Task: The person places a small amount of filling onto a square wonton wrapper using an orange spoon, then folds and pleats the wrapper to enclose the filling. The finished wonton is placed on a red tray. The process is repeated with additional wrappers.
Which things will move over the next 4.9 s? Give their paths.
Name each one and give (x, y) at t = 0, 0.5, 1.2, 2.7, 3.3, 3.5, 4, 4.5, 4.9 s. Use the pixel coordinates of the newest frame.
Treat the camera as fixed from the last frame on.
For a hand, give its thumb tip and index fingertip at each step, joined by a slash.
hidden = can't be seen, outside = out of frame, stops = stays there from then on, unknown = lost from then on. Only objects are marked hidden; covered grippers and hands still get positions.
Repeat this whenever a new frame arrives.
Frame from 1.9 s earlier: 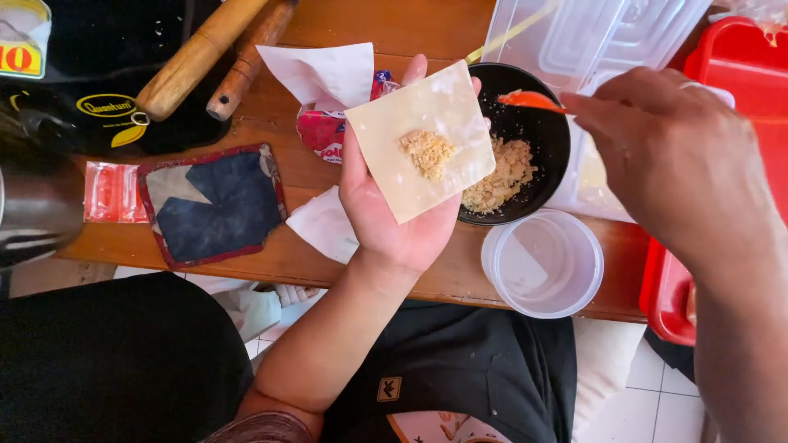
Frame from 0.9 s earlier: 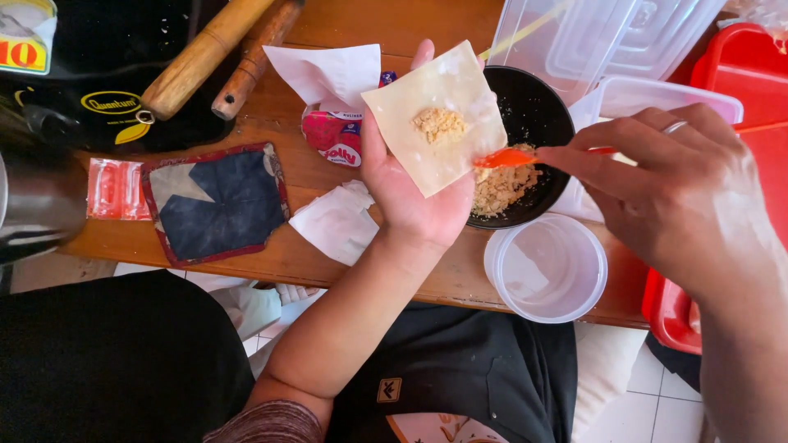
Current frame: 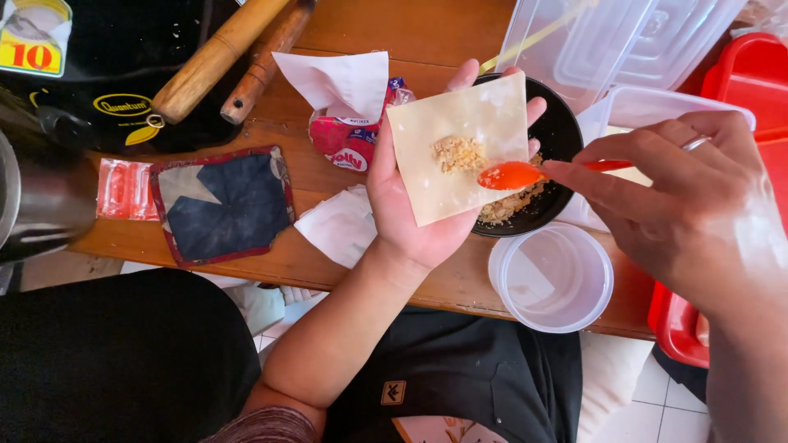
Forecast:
orange long-handled spoon: (628, 161) (624, 174) (634, 114) (627, 141) (610, 163) (605, 173) (685, 195) (661, 251) (654, 291)
filled square wonton wrapper: (459, 148) (472, 166) (470, 146) (487, 157) (483, 159) (479, 155) (468, 158) (514, 206) (701, 352)
left hand: (389, 112)/(474, 64) (397, 102)/(493, 82) (427, 95)/(493, 62) (426, 106)/(500, 76) (422, 111)/(497, 74) (415, 107)/(489, 70) (399, 116)/(474, 82) (486, 159)/(541, 114) (657, 266)/(719, 241)
right hand: (577, 165)/(553, 166) (565, 176)/(549, 186) (606, 117)/(540, 132) (583, 136)/(554, 143) (587, 144)/(539, 142) (561, 163)/(535, 155) (634, 168)/(622, 158) (678, 260)/(666, 224) (744, 393)/(787, 378)

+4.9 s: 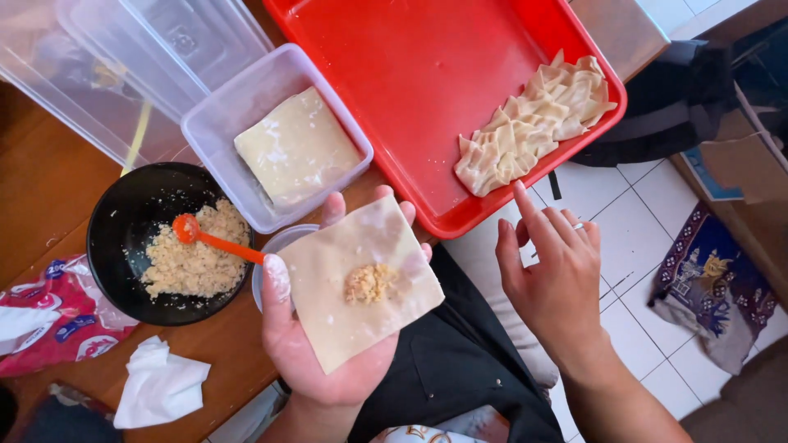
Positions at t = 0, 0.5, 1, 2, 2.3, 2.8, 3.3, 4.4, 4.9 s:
orange long-handled spoon: (256, 256) (256, 256) (256, 256) (175, 195) (182, 157) (205, 116) (214, 182) (193, 165) (193, 159)
filled square wonton wrapper: (359, 283) (206, 349) (82, 392) (67, 359) (77, 348) (78, 346) (123, 288) (66, 355) (130, 323)
left hand: (232, 279)/(277, 203) (91, 372)/(139, 277) outside/(8, 326) outside outside/(11, 301) outside/(7, 301) (16, 325)/(67, 228) outside (49, 344)/(64, 273)
right hand: (502, 226)/(514, 188) (338, 298)/(312, 273) (257, 305)/(242, 285) (160, 188)/(169, 181) (150, 135)/(178, 140) (195, 68)/(204, 92) (216, 158)/(235, 136) (210, 129)/(206, 82) (292, 311)/(276, 279)

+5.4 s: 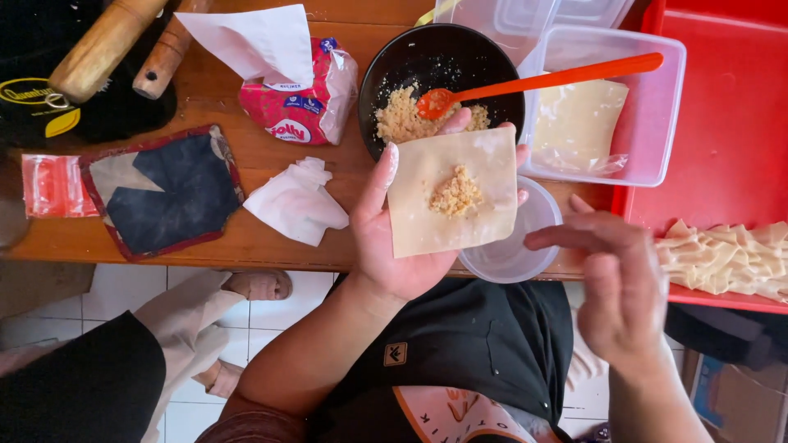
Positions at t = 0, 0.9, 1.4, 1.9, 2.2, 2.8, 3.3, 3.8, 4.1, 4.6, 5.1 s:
filled square wonton wrapper: (452, 192) (473, 185) (456, 174) (461, 176) (459, 181) (467, 184) (481, 201) (480, 197) (487, 204) stops
left hand: (392, 148)/(469, 114) (419, 141)/(496, 117) (385, 143)/(457, 94) (387, 147)/(467, 102) (385, 150)/(468, 102) (381, 146)/(470, 102) (405, 155)/(496, 119) (404, 146)/(491, 117) (411, 153)/(503, 125) (411, 155)/(499, 127) (413, 158)/(504, 132)
right hand: (604, 267)/(577, 229) (578, 307)/(566, 245) (603, 310)/(565, 259) (448, 341)/(447, 267) (432, 386)/(422, 301) (519, 333)/(525, 255) (561, 333)/(571, 247) (555, 340)/(550, 251) (548, 329)/(538, 242) (545, 323)/(544, 246) (568, 367)/(548, 296)

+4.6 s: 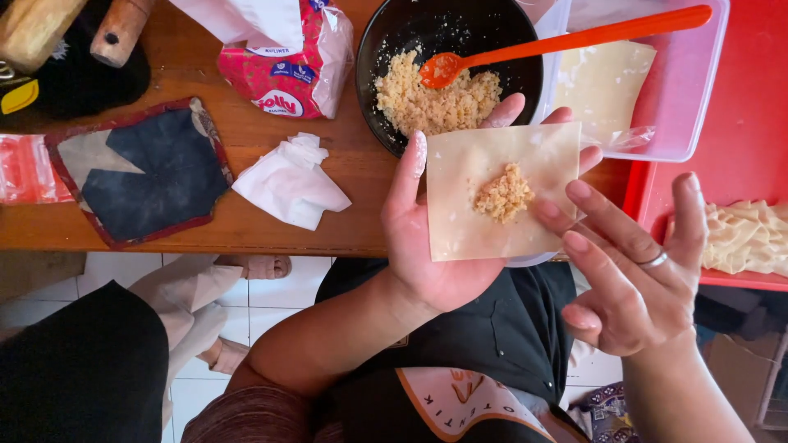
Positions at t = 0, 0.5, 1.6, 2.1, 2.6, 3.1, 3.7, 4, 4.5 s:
filled square wonton wrapper: (502, 192) (504, 195) (544, 234) (516, 233) (537, 241) (544, 240) (536, 219) (556, 216) (553, 208)
left hand: (418, 134)/(519, 100) (420, 138)/(524, 106) (462, 142)/(579, 170) (436, 129)/(568, 140) (454, 131)/(589, 159) (459, 131)/(593, 154) (578, 247)/(587, 179) (545, 222)/(570, 193) (548, 249)/(545, 181)
right hand: (569, 324)/(568, 238) (593, 371)/(572, 294) (524, 173)/(512, 165) (565, 245)/(547, 230) (583, 286)/(564, 271) (585, 284)/(572, 273) (593, 208)/(642, 176) (563, 221)/(595, 188) (594, 194)/(593, 187)

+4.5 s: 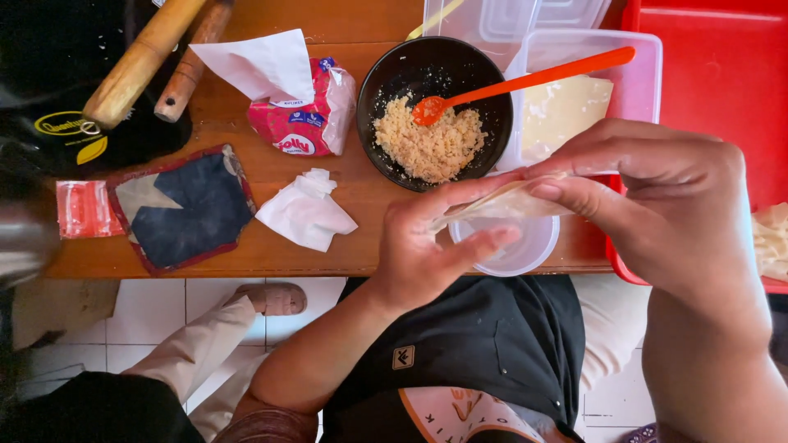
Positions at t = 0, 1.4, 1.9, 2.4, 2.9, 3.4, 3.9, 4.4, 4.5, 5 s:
filled square wonton wrapper: (511, 201) (581, 200) (571, 210) (543, 207) (548, 199) (534, 201) (540, 201) (540, 202) (540, 204) (551, 197)
left hand: (513, 236)/(506, 182) (539, 208)/(547, 185) (536, 208)/(547, 199) (536, 210)/(529, 191) (528, 202)/(530, 177) (528, 207)/(522, 185) (521, 208)/(526, 179) (513, 212)/(505, 187) (512, 212)/(506, 190) (512, 206)/(513, 186)
right hand: (537, 184)/(538, 180) (635, 182)/(586, 124) (557, 206)/(531, 181) (559, 195)/(553, 177) (552, 185)/(539, 177) (535, 200)/(532, 189) (529, 194)/(531, 184) (531, 193)/(534, 172) (526, 195)/(524, 183) (538, 183)/(532, 176)

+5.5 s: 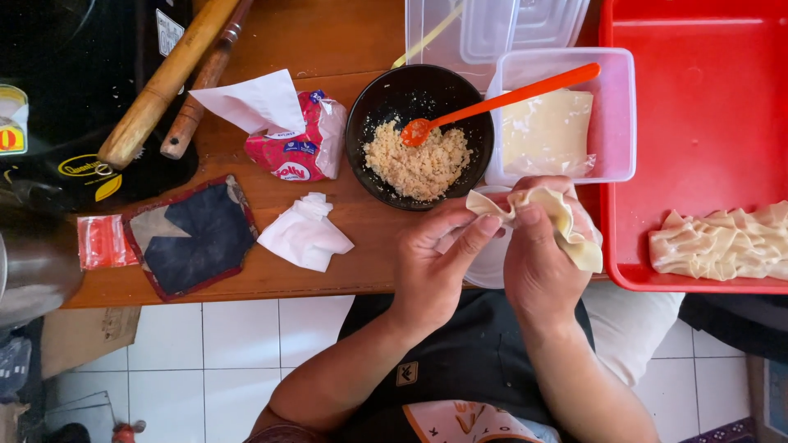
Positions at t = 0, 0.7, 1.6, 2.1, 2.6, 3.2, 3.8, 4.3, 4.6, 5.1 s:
filled square wonton wrapper: (537, 215) (550, 227) (529, 213) (516, 209) (538, 230) (711, 275) (765, 280) (690, 249) stops
left hand: (507, 220)/(502, 217) (511, 240)/(508, 212) (518, 231)/(512, 210) (517, 226)/(511, 202) (552, 245)/(551, 215) (709, 293)/(691, 270) (730, 285)/(728, 247) (677, 281)/(703, 258) (652, 279)/(666, 254) (644, 278)/(669, 258)
right hand: (523, 205)/(515, 202) (520, 214)/(514, 217) (518, 213)/(511, 212) (533, 208)/(523, 218) (566, 234)/(559, 238) (711, 298)/(734, 275) (744, 277)/(760, 265) (686, 248)/(700, 231) (675, 243)/(695, 227) (674, 235)/(689, 227)

